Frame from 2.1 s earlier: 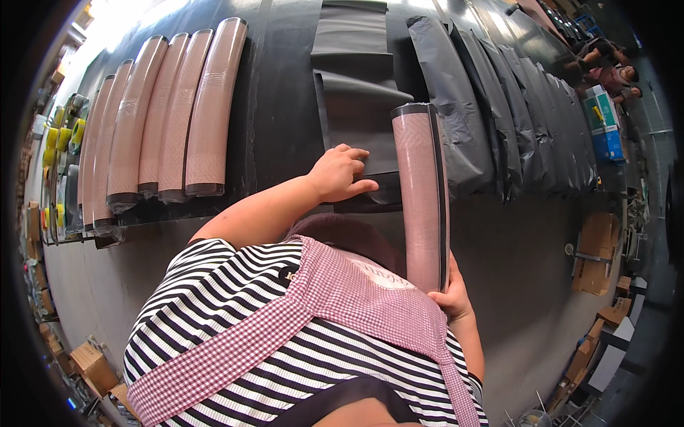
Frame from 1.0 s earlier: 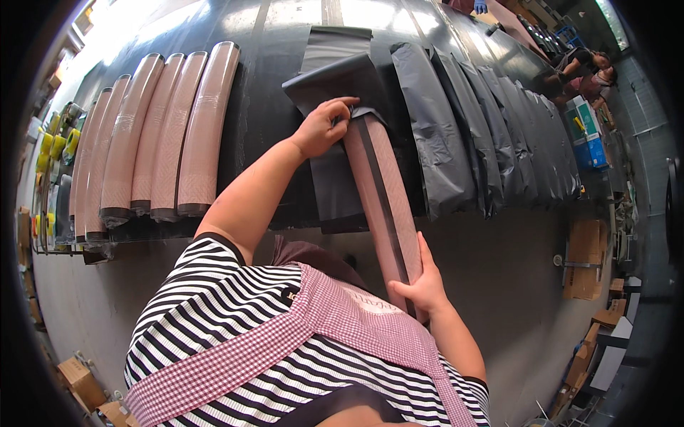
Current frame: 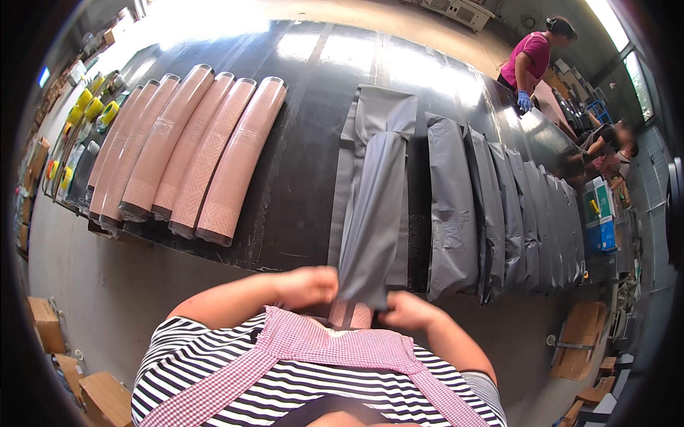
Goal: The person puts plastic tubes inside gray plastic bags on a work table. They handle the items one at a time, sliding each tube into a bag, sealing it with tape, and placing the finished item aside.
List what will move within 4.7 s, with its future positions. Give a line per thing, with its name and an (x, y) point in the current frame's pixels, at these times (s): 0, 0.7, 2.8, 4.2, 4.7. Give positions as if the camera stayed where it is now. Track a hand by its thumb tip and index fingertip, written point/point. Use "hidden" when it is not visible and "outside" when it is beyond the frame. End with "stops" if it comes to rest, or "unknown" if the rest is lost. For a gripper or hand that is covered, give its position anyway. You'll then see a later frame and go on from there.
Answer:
gray plastic bag: (376, 203) (383, 191) (394, 177) (379, 204) (426, 198)
left hand: (331, 291)/(328, 291) (336, 290)/(339, 259) (349, 224)/(353, 222) (310, 218)/(306, 206) (252, 206)/(229, 160)
right hand: (381, 310)/(373, 299) (369, 313)/(365, 304) (400, 249)/(394, 237) (369, 221)/(412, 194) (430, 232)/(456, 200)

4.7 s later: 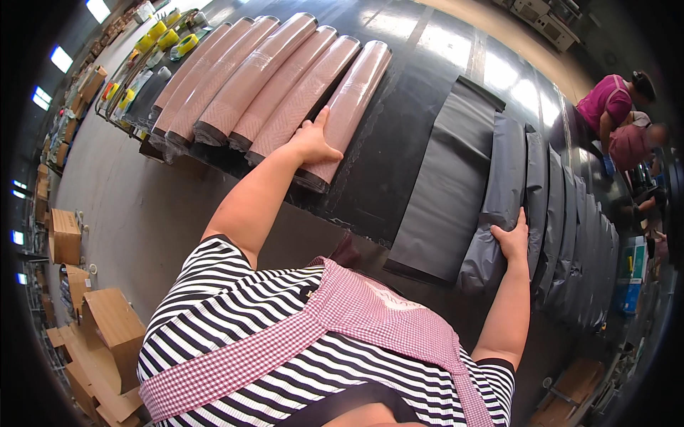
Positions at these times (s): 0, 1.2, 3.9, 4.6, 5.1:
pink plastic-wrapped roll: (344, 113) (464, 201) (404, 211) hidden hidden
gray plastic bag: (449, 179) (420, 156) (420, 96) (413, 149) (376, 155)
left hand: (340, 158)/(324, 109) (399, 135)/(387, 126) (408, 117)/(411, 114) (374, 222)/(375, 222) (335, 252)/(337, 250)
right hand: (496, 230)/(525, 207) (466, 219)/(466, 200) (433, 202)/(448, 192) (391, 262)/(387, 261) (364, 289)/(365, 288)

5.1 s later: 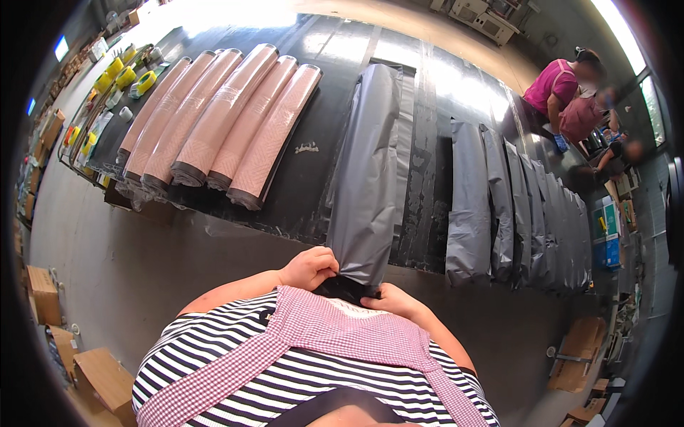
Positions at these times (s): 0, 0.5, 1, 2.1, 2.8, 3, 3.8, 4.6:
gray plastic bag: (368, 176) (364, 158) (363, 187) (359, 182) (368, 170) (367, 148) (367, 150) (386, 144)
pink plastic-wrapped roll: (275, 136) (275, 136) (275, 136) (275, 136) (275, 136) (275, 136) (275, 136) (296, 130)
left hand: (332, 274)/(334, 271) (336, 242)/(336, 235) (322, 273)/(313, 274) (234, 322)/(237, 316) (333, 207)/(332, 207) (338, 190)/(342, 193) (346, 156)/(338, 165) (290, 178)/(279, 147)
right hand: (364, 304)/(363, 303) (351, 254)/(350, 248) (379, 285)/(380, 291) (377, 293)/(372, 289) (388, 224)/(385, 220) (384, 212)/(382, 211) (387, 166)/(385, 175) (392, 159)/(400, 146)

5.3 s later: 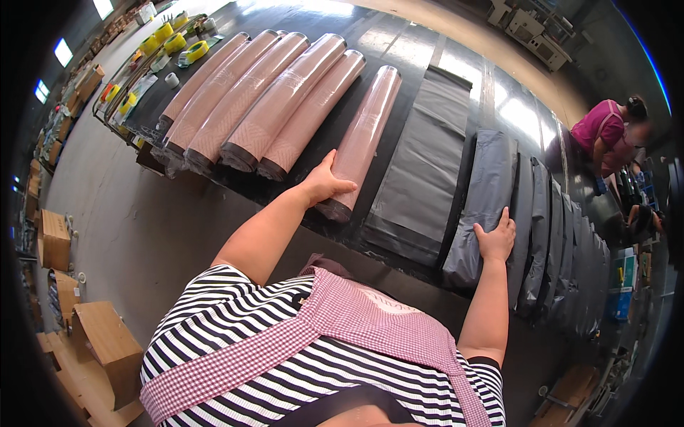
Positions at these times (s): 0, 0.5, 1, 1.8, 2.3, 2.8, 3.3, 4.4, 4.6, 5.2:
pink plastic-wrapped roll: (361, 141) (446, 206) (446, 263) (405, 270) (403, 233) (389, 241) (389, 241) hidden hidden hidden
gray plastic bag: (422, 169) (422, 169) (432, 158) (427, 132) (429, 111) (422, 126) (423, 163) (411, 196) (404, 203) (405, 209)
left hand: (356, 188)/(334, 153) (405, 237)/(408, 217) (398, 220)/(400, 217) (407, 201)/(411, 199) (418, 162)/(422, 160) (408, 158)/(410, 157) (374, 225)/(373, 225) (351, 237)/(349, 229) (347, 250)/(339, 243) (397, 289)/(401, 284)
right hand: (480, 226)/(510, 207) (453, 225)/(447, 208) (442, 350)/(459, 299) (369, 336)/(423, 313) (372, 264)/(421, 249) (437, 190)/(469, 169) (404, 268)/(405, 261) (398, 280)/(397, 286) (399, 286)/(398, 291) (401, 294)/(402, 295)

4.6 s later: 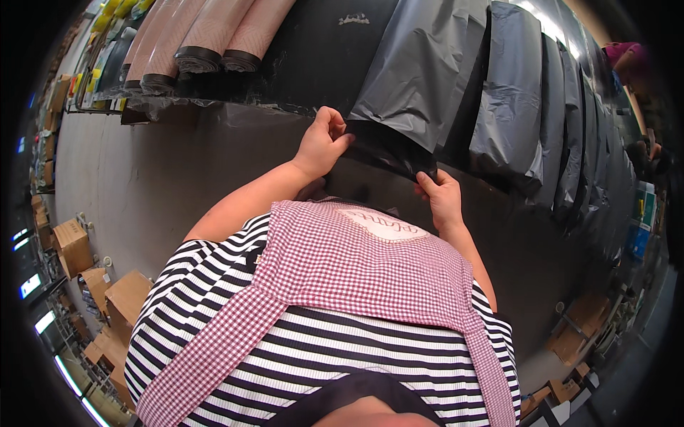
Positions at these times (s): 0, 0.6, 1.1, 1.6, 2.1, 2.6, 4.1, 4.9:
gray plastic bag: (414, 69) (415, 76) (425, 71) (420, 48) (425, 54) (442, 14) (448, 38) (491, 73)
gray plastic bag: outside outside outside outside outside outside outside (397, 39)
stack of flat gray plastic bags: (473, 48) (473, 48) (473, 48) (473, 48) (473, 48) (473, 48) (473, 48) (401, 52)
left hand: (349, 133)/(339, 125) (416, 175)/(421, 170) (228, 203)/(231, 197) (367, 79)/(373, 72) (362, 72)/(366, 69) (390, 56)/(396, 55) (424, 48)/(425, 44) (369, 9)/(372, 10)
right hand: (419, 173)/(418, 179) (422, 182)/(422, 183) (460, 160)/(457, 149) (444, 107)/(439, 104) (454, 108)/(452, 105) (449, 81)/(440, 72) (434, 49)/(455, 50) (504, 91)/(492, 86)

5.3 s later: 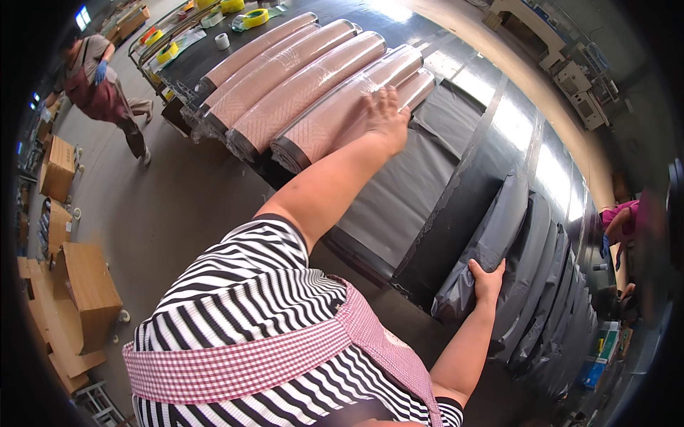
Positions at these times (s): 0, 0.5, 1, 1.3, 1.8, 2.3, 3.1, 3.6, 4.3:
pink plastic-wrapped roll: (344, 107) (364, 116) (448, 235) (440, 239) (444, 238) (412, 264) (383, 294) (400, 269) (378, 259)
gray plastic bag: (406, 181) (406, 181) (406, 181) (405, 180) (408, 168) (404, 157) (407, 158) (422, 140) (438, 157)
left hand: (398, 137)/(401, 102) (372, 97)/(384, 87) (408, 210)/(420, 190) (376, 196)/(385, 181) (358, 235)/(366, 226) (359, 239)/(369, 226) (397, 210)/(396, 212) (428, 171)/(430, 173) (405, 187)/(402, 184)
right hand: (473, 261)/(504, 256) (398, 239)/(420, 221) (446, 243)/(448, 231) (428, 246)/(442, 239) (429, 252)/(442, 242) (374, 345)/(407, 304) (330, 361)/(382, 340) (364, 308)/(413, 291) (423, 235)/(425, 230)

